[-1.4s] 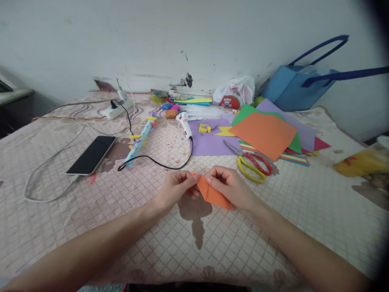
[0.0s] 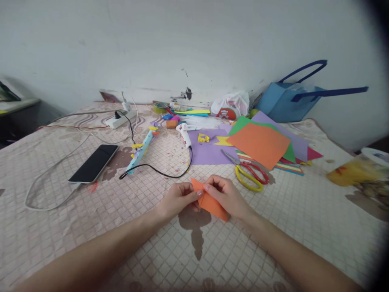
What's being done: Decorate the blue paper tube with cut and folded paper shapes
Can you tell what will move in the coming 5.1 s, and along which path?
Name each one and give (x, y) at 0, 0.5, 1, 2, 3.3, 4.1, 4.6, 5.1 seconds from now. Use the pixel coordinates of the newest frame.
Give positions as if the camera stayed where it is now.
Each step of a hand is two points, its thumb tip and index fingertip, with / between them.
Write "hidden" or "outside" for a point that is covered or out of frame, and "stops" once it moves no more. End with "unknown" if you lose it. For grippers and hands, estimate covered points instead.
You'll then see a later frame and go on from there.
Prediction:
folded orange paper: (210, 203) (209, 204) (209, 205) (211, 202) (219, 157) (214, 162) (185, 136) (191, 143)
scissors with red and yellow handles: (244, 168) (244, 168) (244, 168) (244, 168) (254, 152) (251, 161) (219, 189) (218, 188)
left hand: (205, 192)/(202, 197) (203, 191)/(199, 197) (198, 182)/(196, 192) (199, 185)/(195, 189) (204, 151)/(203, 154) (202, 159)/(199, 163) (175, 138)/(178, 136) (184, 141)/(183, 144)
right hand: (204, 186)/(208, 193) (204, 185)/(208, 194) (204, 189)/(210, 196) (205, 192)/(209, 197) (252, 155)/(243, 159) (237, 162)/(236, 164) (217, 194)/(208, 194) (214, 192)/(206, 194)

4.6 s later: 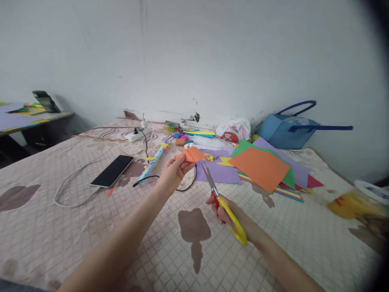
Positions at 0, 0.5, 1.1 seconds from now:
folded orange paper: (194, 154) (198, 161) (200, 164)
left hand: (185, 155)/(188, 154) (193, 159)/(192, 161) (196, 162)/(194, 164)

